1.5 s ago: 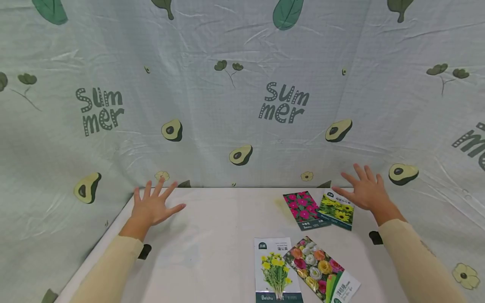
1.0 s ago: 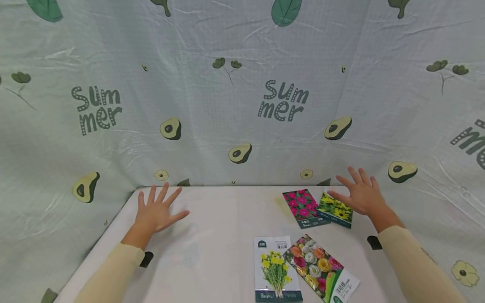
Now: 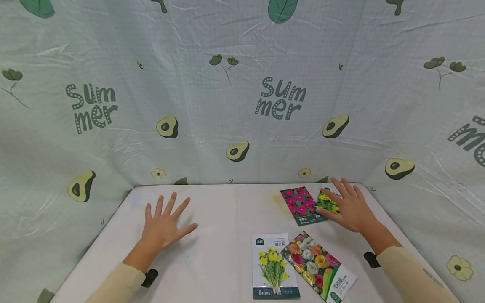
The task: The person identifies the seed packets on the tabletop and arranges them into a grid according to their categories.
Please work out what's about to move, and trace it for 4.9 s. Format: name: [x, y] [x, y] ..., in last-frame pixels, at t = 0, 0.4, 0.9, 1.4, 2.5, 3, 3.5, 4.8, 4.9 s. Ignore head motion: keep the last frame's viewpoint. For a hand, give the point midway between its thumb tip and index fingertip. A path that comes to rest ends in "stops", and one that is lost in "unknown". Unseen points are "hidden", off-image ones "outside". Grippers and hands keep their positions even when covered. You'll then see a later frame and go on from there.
left hand: [190, 211] [200, 217] [213, 225] [231, 235] [264, 250] [274, 258] [279, 262] [285, 263] [285, 263]
right hand: [318, 201] [313, 211] [304, 224] [299, 235] [293, 253] [293, 259] stops

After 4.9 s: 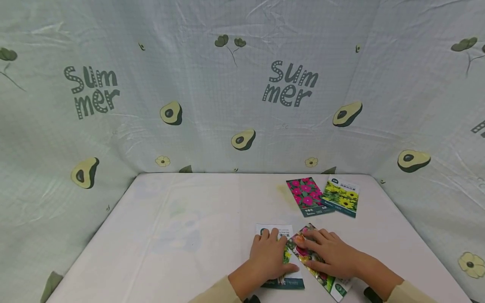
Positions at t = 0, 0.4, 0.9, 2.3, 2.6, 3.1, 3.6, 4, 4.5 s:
white seed packet with yellow dandelions: [279, 256] [275, 255] [268, 256] [250, 253] [246, 253] [236, 251] [228, 248] [225, 246] [221, 241]
left hand: [289, 255] [285, 255] [282, 256] [264, 252] [261, 251] [251, 249] [244, 246] [240, 243] [236, 239]

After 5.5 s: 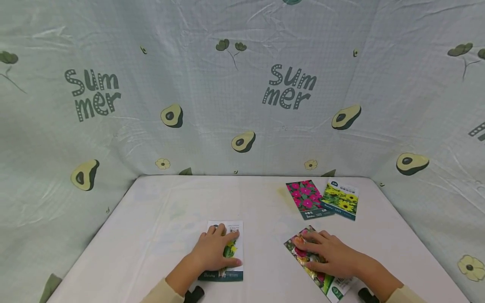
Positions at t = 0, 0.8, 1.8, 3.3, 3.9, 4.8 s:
seed packet with multicolored rose-like flowers: [320, 260] [318, 260] [311, 259] [296, 256] [292, 255] [287, 255]
right hand: [296, 253] [295, 252] [289, 253] [275, 249] [272, 248] [267, 246]

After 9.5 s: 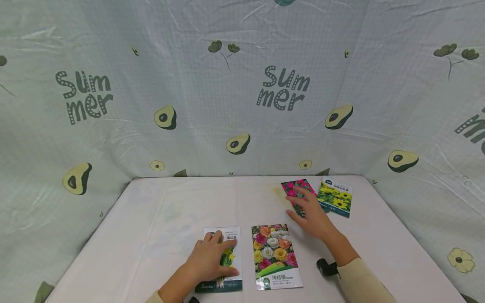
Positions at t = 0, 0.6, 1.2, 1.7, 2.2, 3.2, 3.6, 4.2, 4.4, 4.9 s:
right hand: [283, 205] [288, 193] [290, 188] [288, 189] [287, 190] [286, 191] [285, 192] [282, 191] [279, 190] unknown

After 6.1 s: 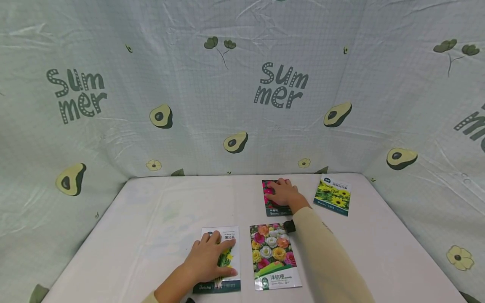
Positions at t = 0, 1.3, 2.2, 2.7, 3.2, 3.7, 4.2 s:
dark seed packet with magenta flowers: [278, 198] [270, 197] [264, 197] [260, 197] [256, 198] [251, 198] [247, 199]
right hand: [264, 190] [256, 190] [250, 190] [246, 191] [242, 191] [237, 191] [233, 192]

